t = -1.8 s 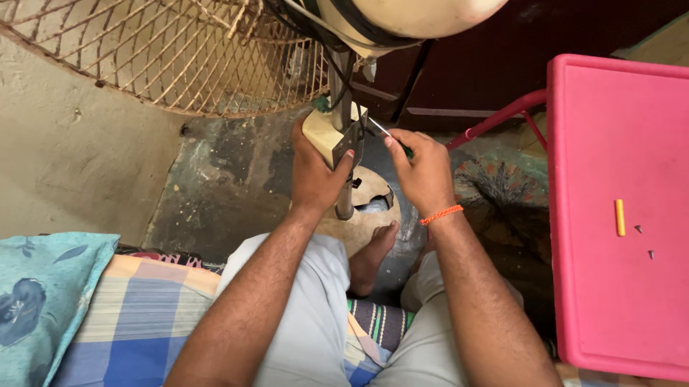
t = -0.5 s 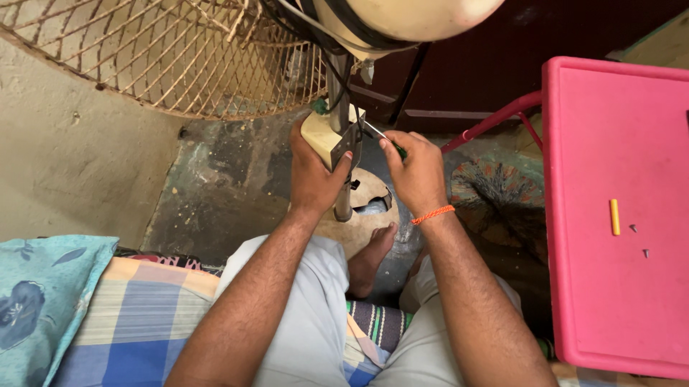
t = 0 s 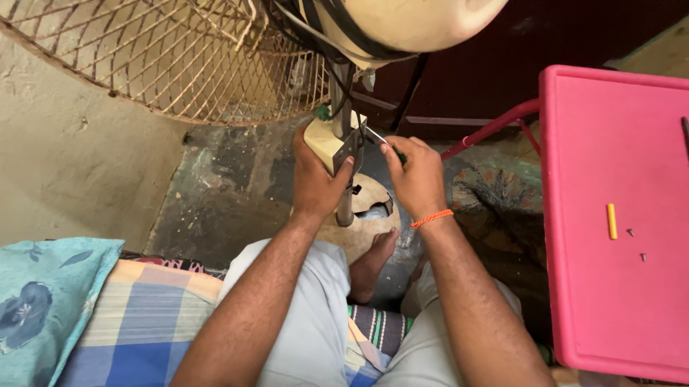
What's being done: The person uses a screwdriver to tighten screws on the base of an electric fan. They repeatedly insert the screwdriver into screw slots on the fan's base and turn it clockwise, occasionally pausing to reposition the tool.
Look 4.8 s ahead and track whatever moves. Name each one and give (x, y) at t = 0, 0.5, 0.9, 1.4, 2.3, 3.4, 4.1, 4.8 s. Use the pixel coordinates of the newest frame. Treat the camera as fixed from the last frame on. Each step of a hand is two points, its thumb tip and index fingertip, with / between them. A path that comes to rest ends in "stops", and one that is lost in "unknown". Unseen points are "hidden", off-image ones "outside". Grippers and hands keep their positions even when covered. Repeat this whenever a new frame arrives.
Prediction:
right hand: (383, 146)/(388, 139) (388, 146)/(394, 147) (387, 147)/(397, 143) (386, 148)/(397, 144) (388, 140)/(398, 153) (386, 149)/(397, 151) (390, 142)/(401, 140) (392, 137)/(399, 144)

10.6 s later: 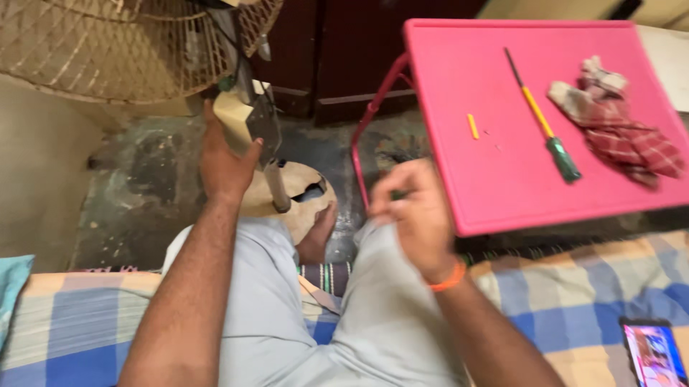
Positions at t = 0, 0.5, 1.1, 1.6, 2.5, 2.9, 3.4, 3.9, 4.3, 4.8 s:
small green-handled screwdriver: (396, 195) (523, 134) (424, 163) (301, 153) (293, 150) (290, 151) (285, 152) (279, 153) stops
small dark screw: (497, 147) hidden hidden (270, 156) (264, 153) stops
left hand: (261, 146)/(204, 105) (261, 159)/(197, 121) (254, 158)/(208, 118) (256, 153)/(209, 114) (261, 154)/(218, 117) stops
right hand: (399, 212)/(397, 183) (501, 145)/(510, 135) (390, 165)/(384, 154) (276, 152)/(276, 145) (268, 151)/(270, 146) (267, 152)/(266, 147) (265, 150)/(266, 149) (261, 146)/(266, 147) stops

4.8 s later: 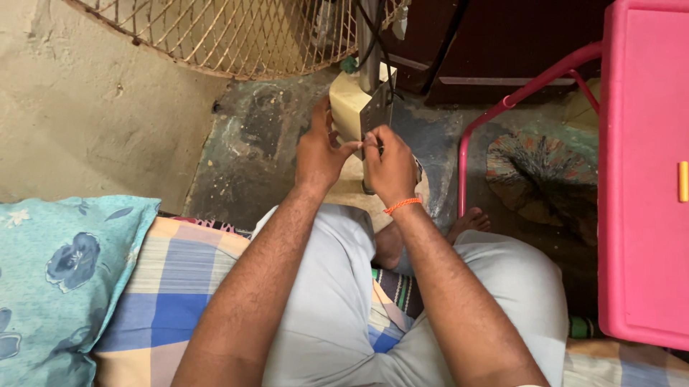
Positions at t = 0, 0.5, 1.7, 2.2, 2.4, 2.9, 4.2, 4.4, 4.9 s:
small green-handled screwdriver: (381, 147) (385, 148) (387, 146) (391, 144) (399, 156) (386, 168) stops
small dark screw: (363, 143) (362, 142) (363, 142) (363, 145) (373, 151) (361, 158) stops
left hand: (360, 142)/(326, 94) (358, 143)/(326, 96) (360, 142)/(326, 95) (360, 145)/(326, 95) (364, 161)/(321, 95) stops
right hand: (369, 134)/(372, 140) (367, 138)/(371, 139) (369, 140)/(372, 137) (370, 143)/(371, 141) (377, 151)/(375, 148) (365, 162)/(367, 160) (367, 160)/(369, 159) stops

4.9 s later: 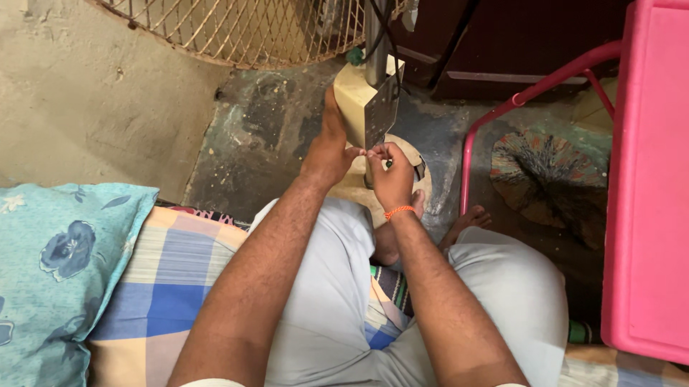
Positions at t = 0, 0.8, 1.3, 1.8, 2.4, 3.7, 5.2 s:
small green-handled screwdriver: (389, 162) (393, 167) (397, 170) (398, 171) (396, 166) (398, 166) (403, 166)
right hand: (372, 153)/(375, 154) (371, 153)/(375, 157) (396, 177)/(394, 166) (395, 176)/(393, 166) (393, 168)/(393, 166) (393, 169)/(403, 164) (396, 169)/(401, 163)

